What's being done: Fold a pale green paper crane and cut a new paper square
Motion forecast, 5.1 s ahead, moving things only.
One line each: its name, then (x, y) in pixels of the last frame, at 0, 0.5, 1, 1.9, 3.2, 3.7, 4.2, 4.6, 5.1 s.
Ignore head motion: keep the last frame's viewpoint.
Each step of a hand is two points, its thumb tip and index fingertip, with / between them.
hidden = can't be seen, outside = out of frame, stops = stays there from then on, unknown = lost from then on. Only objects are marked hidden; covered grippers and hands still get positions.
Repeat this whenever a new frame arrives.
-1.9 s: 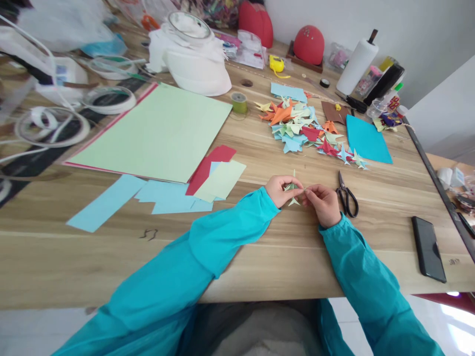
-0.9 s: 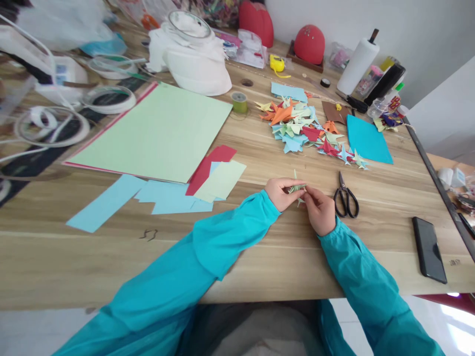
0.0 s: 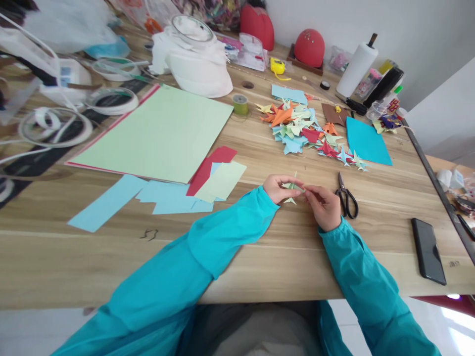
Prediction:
right hand: (306, 193)/(303, 188) (305, 195)/(303, 193) (305, 195)/(302, 193) (300, 195)/(302, 196) (305, 197)/(302, 194) (303, 198)/(299, 198) (305, 193)/(306, 195) stops

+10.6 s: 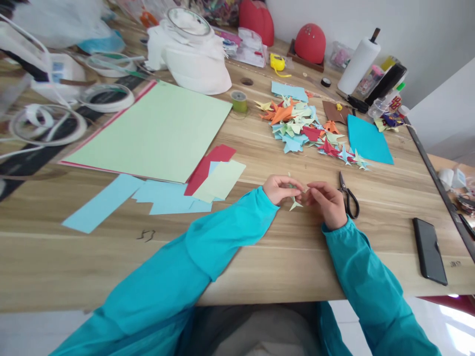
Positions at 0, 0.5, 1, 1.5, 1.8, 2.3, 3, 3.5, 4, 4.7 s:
pale green folded paper figure: (294, 192) (294, 196) (293, 197) (295, 196) (296, 191) (293, 193) (291, 194) (292, 193) (300, 183) (301, 183)
left hand: (305, 194)/(303, 190) (304, 199)/(303, 193) (302, 199)/(303, 189) (305, 194)/(306, 180) (306, 199)/(304, 189) (307, 199)/(303, 194) (306, 197)/(303, 194) (305, 196)/(302, 192) (305, 194)/(302, 175) (306, 192)/(300, 179)
right hand: (311, 190)/(308, 187) (308, 195)/(302, 188) (305, 200)/(300, 186) (303, 199)/(304, 194) (305, 196)/(308, 193) (303, 202)/(308, 199) (305, 203)/(308, 200) (302, 202)/(306, 201) (302, 197)/(305, 198) (302, 195)/(303, 198)

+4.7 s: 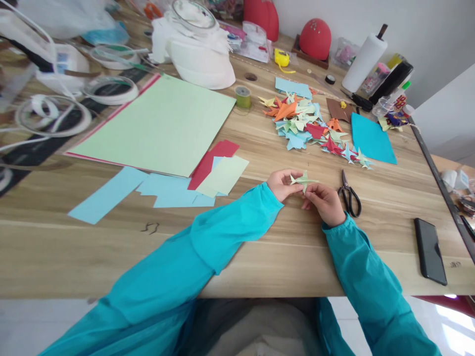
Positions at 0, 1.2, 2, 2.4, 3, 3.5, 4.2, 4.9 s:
left hand: (309, 189)/(303, 176) (307, 191)/(302, 177) (312, 196)/(307, 185) (315, 192)/(310, 194) (314, 191)/(308, 194) (317, 192)/(309, 197) (316, 192)/(307, 194) (316, 196)/(305, 196)
right hand: (305, 192)/(305, 196) (306, 190)/(308, 192) (316, 182)/(314, 196) stops

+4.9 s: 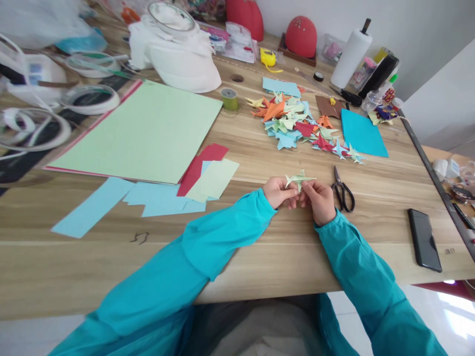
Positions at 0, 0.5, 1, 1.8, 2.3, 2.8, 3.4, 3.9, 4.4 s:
pale green folded paper figure: (300, 179) (303, 177) (296, 198) (289, 183) (296, 182) (298, 183) (298, 181) (296, 178) (309, 179)
left hand: (307, 194)/(297, 195) (307, 197)/(302, 194) (297, 177)/(299, 179) (286, 167)/(277, 168) (290, 171)/(282, 174) (300, 188)/(300, 185) (299, 183)/(298, 184) (294, 178)/(292, 177) (295, 182)/(291, 178)
right hand: (303, 181)/(302, 193) (306, 179)/(306, 192) (299, 197)/(305, 205) (309, 183)/(310, 184) (302, 187)/(300, 186) (305, 187)/(298, 185) (307, 187)/(301, 186) (304, 189)/(318, 171) (316, 180)/(315, 182)

